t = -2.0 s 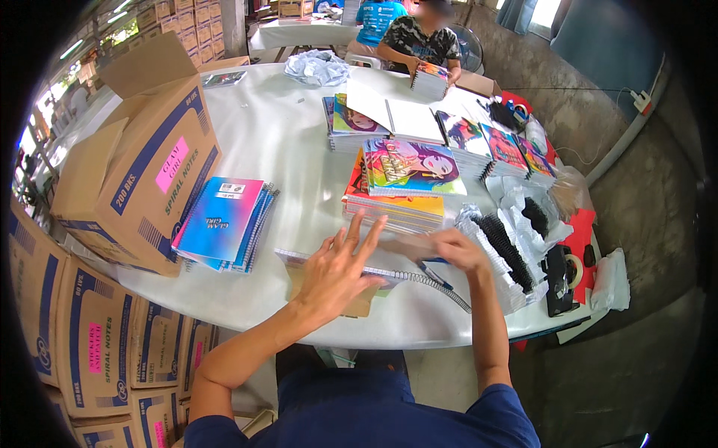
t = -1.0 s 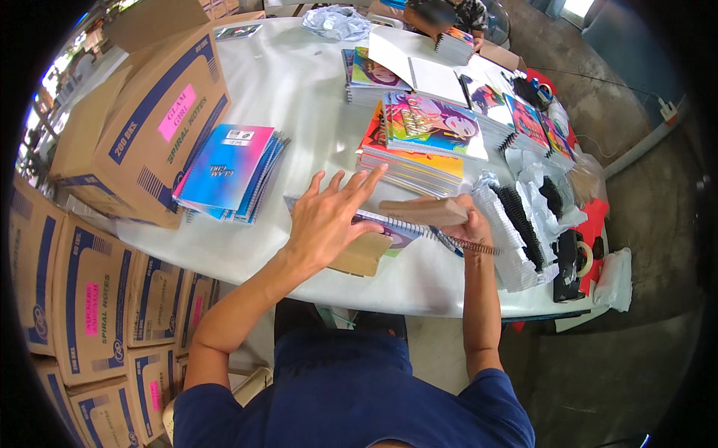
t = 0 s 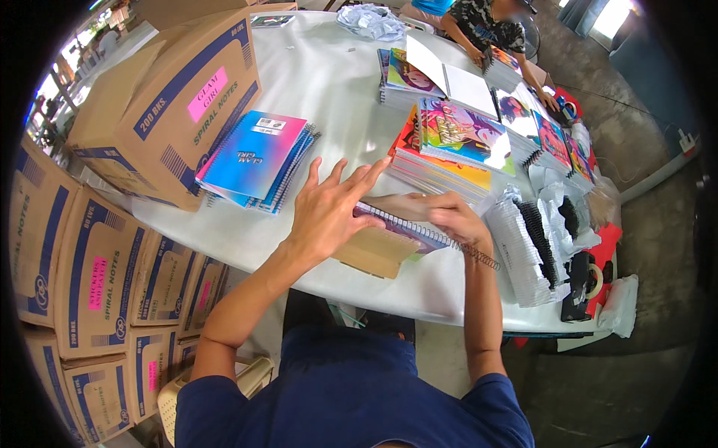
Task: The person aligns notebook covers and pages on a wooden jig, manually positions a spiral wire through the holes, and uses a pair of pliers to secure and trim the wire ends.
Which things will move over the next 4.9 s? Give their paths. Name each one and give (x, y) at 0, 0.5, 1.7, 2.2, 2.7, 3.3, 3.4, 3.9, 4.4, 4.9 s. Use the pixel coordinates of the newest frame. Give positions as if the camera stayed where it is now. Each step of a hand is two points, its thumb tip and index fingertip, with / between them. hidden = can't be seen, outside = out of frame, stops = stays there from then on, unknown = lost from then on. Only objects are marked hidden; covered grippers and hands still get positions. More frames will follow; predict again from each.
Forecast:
Glam Girl notebook: (384, 225) (379, 223) (376, 206) (366, 218) (362, 204) (320, 144) (299, 118) (252, 150) stops
Glam Girl notebook: (464, 134) (464, 134) (464, 134) (464, 134) (464, 134) (464, 134) (464, 134) (470, 137) (424, 201) (376, 223)
brown rubbing pad: (404, 206) (383, 200) hidden hidden (402, 208) stops
blue-handled pliers: (470, 250) (470, 250) (470, 250) (463, 236) (411, 274) (455, 237) (457, 240) (461, 252) stops
black spiral wire: (424, 231) (401, 219) (387, 196) (406, 237) (407, 221) (326, 120) (304, 109) (283, 158) stops
left hand: (374, 225)/(384, 158) (355, 212)/(334, 137) (328, 151)/(344, 146) (373, 260)/(397, 226) (375, 252)/(393, 217) (291, 149)/(304, 101) (268, 154)/(280, 107) (287, 190)/(292, 144) (371, 179)/(383, 168) (329, 225)/(321, 177)
right hand: (443, 215)/(413, 204) (421, 198)/(401, 204) (398, 233)/(389, 204) (456, 245)/(460, 227) (401, 287)/(404, 263) (449, 242)/(449, 232) (456, 242)/(458, 233) (504, 153)/(508, 160) (447, 244)/(458, 229) (426, 264)/(418, 241)

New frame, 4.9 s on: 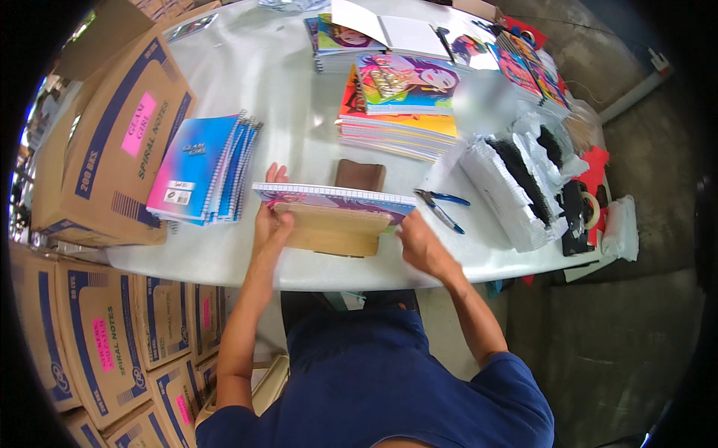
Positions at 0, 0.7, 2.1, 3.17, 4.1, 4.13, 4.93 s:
brown rubbing pad: (360, 176) (360, 176) (360, 176) (381, 171) (411, 207) (400, 202) (403, 181)
black spiral wire: hidden hidden (454, 215) (441, 240) (430, 225) (425, 220) (402, 209)
left hand: (288, 219)/(272, 168) (256, 189)/(222, 148) (395, 214)/(409, 178) (403, 240)/(428, 176) (387, 229)/(393, 150) (386, 229)/(392, 151) (354, 216)/(351, 138)
right hand: (406, 229)/(392, 207) (499, 137)/(501, 137) (426, 215)/(419, 206) (387, 190)/(371, 175) (443, 205)/(412, 199) (431, 203)/(405, 196) (395, 191)/(377, 182)

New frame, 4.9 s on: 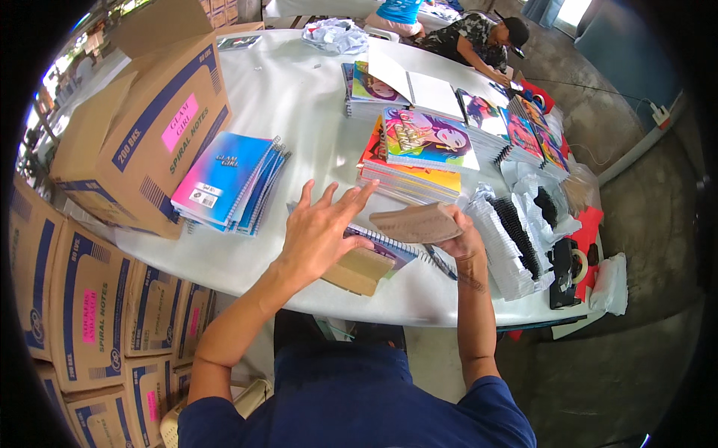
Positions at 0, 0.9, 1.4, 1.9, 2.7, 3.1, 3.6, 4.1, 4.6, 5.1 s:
Glam Girl notebook: (359, 241) (355, 234) (346, 229) (347, 228) (352, 227) (324, 183) (343, 215) (338, 214) (258, 110) (223, 145)
brown rubbing pad: (415, 223) (381, 205) (367, 201) (360, 191) (328, 196) (352, 206) (379, 218) stops
blue-handled pliers: (440, 263) (440, 263) (440, 263) (440, 263) (440, 263) (440, 263) (427, 260) (379, 290) (443, 246) (443, 246)
black spiral wire: (409, 249) (385, 232) (368, 229) (357, 222) (355, 218) (334, 153) (380, 230) (378, 230) (258, 98) (225, 165)
left hand: (366, 248)/(377, 180) (340, 230)/(313, 150) (328, 219)/(276, 159) (306, 209)/(276, 166) (302, 204)/(282, 168) (258, 122)/(282, 111) (361, 268)/(369, 227) (355, 255)/(368, 220) (214, 143)/(211, 97) (187, 119)/(196, 101)
right hand: (406, 232)/(391, 222) (405, 196)/(384, 189) (377, 194)/(372, 203) (369, 194)/(357, 195) (339, 192)/(341, 197) (395, 242)/(397, 211) (415, 273)/(418, 252) (376, 291)/(369, 288) (420, 233)/(432, 204) (268, 173)/(256, 156)

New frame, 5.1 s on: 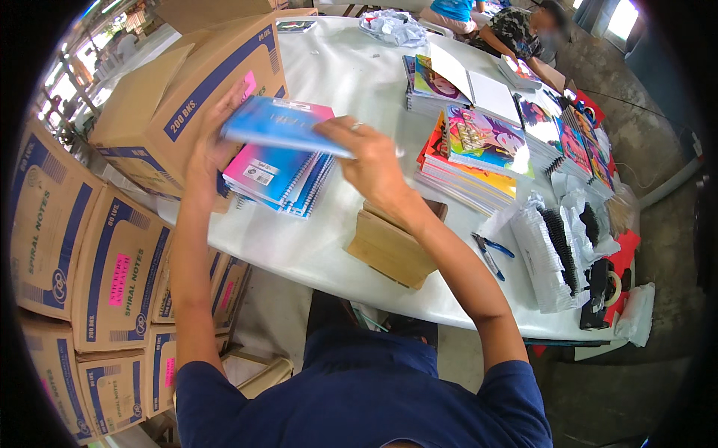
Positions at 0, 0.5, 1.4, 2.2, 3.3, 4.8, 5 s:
Glam Girl notebook: (286, 125) (283, 156) (273, 154) stops
Glam Girl notebook: (488, 141) (490, 143) (436, 216) (403, 227) (400, 228) stops
brown rubbing pad: (434, 209) (434, 209) (434, 209) (434, 209) (434, 209) (425, 213) (465, 217)
black spiral wire: (286, 146) (312, 163) stops
black spiral wire: hidden hidden hidden hidden (541, 217) (477, 282) (483, 273)
left hand: (246, 97)/(254, 81) (274, 151)/(290, 129) (380, 179)/(397, 157) (346, 211)/(312, 165) (460, 251)/(476, 205) (455, 290)/(485, 251) (450, 268)/(483, 206)
right hand: (330, 158)/(320, 140) (519, 156)/(530, 162) (462, 258)/(472, 247) (534, 213)/(535, 207) (534, 214)/(536, 203) (426, 237)/(414, 216) (479, 235)/(460, 217)

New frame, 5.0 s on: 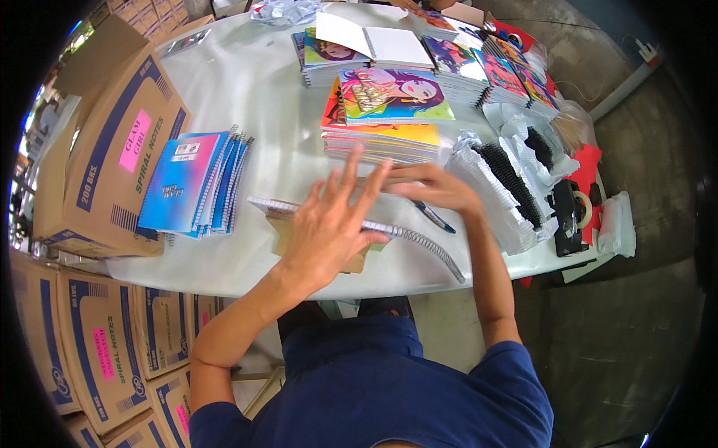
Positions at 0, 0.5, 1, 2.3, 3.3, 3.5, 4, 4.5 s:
Glam Girl notebook: (317, 218) (327, 219) (335, 221) (338, 220) (337, 212) (337, 212) (269, 171) (302, 195)
brown rubbing pad: (376, 185) (403, 206) (402, 202) (320, 190) (300, 174) (307, 174) (357, 192) (357, 192)
blue-handled pliers: (433, 216) (433, 216) (433, 216) (433, 216) (433, 216) (433, 216) (433, 216) (376, 268)
black spiral wire: (417, 239) (422, 232) (407, 224) (357, 213) (332, 200) (337, 200) (267, 165) (352, 198)
left hand: (382, 242)/(393, 167) (375, 235)/(381, 157) (360, 232)/(363, 156) (306, 219)/(287, 145) (285, 202)/(237, 155) (279, 199)/(262, 159) (215, 195)/(222, 136) (337, 247)/(347, 207)
right hand: (404, 197)/(379, 183) (449, 218)/(403, 203) (433, 210)/(394, 196) (343, 185)/(331, 192) (317, 163)/(303, 175) (307, 184)/(303, 175) (419, 219)/(420, 187) (371, 281)/(365, 248)

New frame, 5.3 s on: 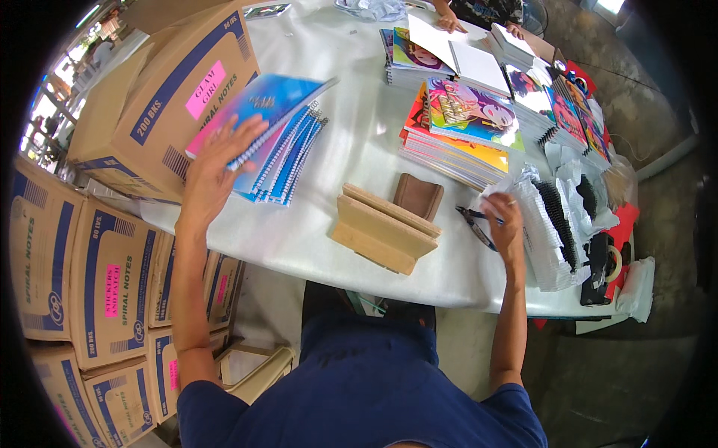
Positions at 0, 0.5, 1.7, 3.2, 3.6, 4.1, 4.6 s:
Glam Girl notebook: (258, 119) (249, 141) stops
Glam Girl notebook: (473, 114) (476, 117) (398, 216) stops
black spiral wire: (275, 125) (283, 148) stops
black spiral wire: hidden hidden hidden (496, 247) (497, 258) (507, 275) (510, 253)
left hand: (260, 178)/(264, 128) (288, 171)/(296, 136) (348, 212)/(336, 159) (452, 244)/(473, 214) stops
right hand: (486, 203)/(490, 193) (504, 125)/(516, 142) (459, 239)/(461, 217) (478, 249)/(476, 235) (478, 257)/(470, 240) (472, 260)/(471, 243) (470, 254)/(473, 242)

